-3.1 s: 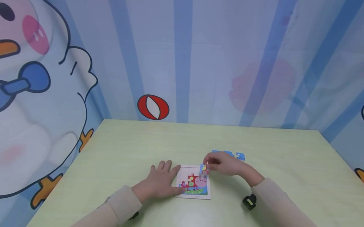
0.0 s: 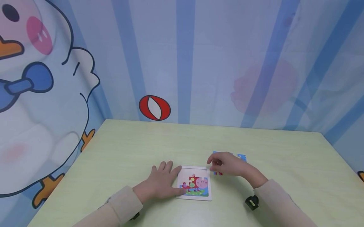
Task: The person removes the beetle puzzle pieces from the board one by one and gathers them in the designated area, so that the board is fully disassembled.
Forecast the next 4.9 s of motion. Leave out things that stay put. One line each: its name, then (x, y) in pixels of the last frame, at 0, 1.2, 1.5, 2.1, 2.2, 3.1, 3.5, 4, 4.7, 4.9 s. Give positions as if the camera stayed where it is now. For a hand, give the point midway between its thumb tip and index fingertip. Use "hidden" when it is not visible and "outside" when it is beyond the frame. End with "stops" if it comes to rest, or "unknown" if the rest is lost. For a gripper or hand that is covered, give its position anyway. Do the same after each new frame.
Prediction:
red and yellow puzzle piece: (193, 182) (193, 182) (193, 182) (193, 181) (194, 181) (194, 181) (194, 180) (194, 180) (208, 173) (215, 171)
right hand: (207, 163) (192, 173) (192, 176) (191, 178) (191, 178) (192, 178) (192, 176) (192, 173) (206, 166) (212, 165)

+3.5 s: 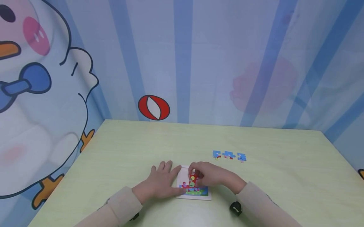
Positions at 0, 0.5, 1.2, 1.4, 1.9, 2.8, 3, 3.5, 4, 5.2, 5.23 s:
red and yellow puzzle piece: (193, 180) (194, 180) (208, 173) (215, 170) (228, 169) (230, 170) (230, 170) (230, 170) (230, 170) hidden hidden
right hand: (192, 176) (192, 173) (206, 166) (212, 164) (223, 163) (225, 164) (225, 164) (225, 164) (224, 163) (207, 165) (206, 166)

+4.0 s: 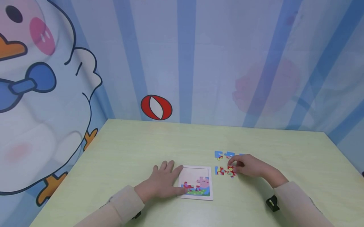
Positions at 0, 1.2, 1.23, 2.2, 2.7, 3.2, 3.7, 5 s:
right hand: (226, 164) (208, 165) (208, 166) (198, 176) (199, 180) (200, 180) (200, 179) (204, 170)

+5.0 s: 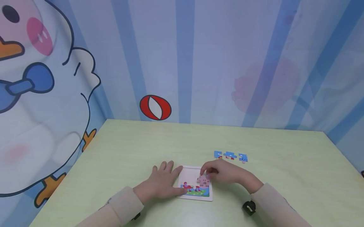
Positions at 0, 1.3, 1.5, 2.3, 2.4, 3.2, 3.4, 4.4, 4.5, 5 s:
pink puzzle piece: (204, 180) (239, 171) (242, 172) (245, 173) stops
right hand: (203, 170) (234, 163) (237, 163) (240, 165) (240, 165) (240, 165) (239, 162) (213, 162) (210, 163) (196, 169)

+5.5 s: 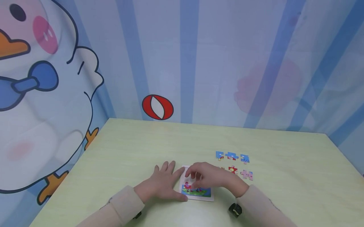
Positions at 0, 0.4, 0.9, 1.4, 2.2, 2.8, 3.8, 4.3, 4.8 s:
right hand: (188, 177) (185, 181) (185, 183) (186, 184) (185, 183) (186, 184) (186, 184) (186, 181) (190, 179)

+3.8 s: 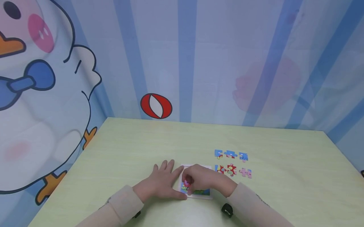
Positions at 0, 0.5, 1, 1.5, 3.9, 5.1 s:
blue, green and magenta corner puzzle piece: (185, 186) (186, 186) (190, 185) (209, 183) (222, 191) (222, 191)
right hand: (185, 183) (185, 180) (189, 178) (206, 177) (212, 172) (191, 180)

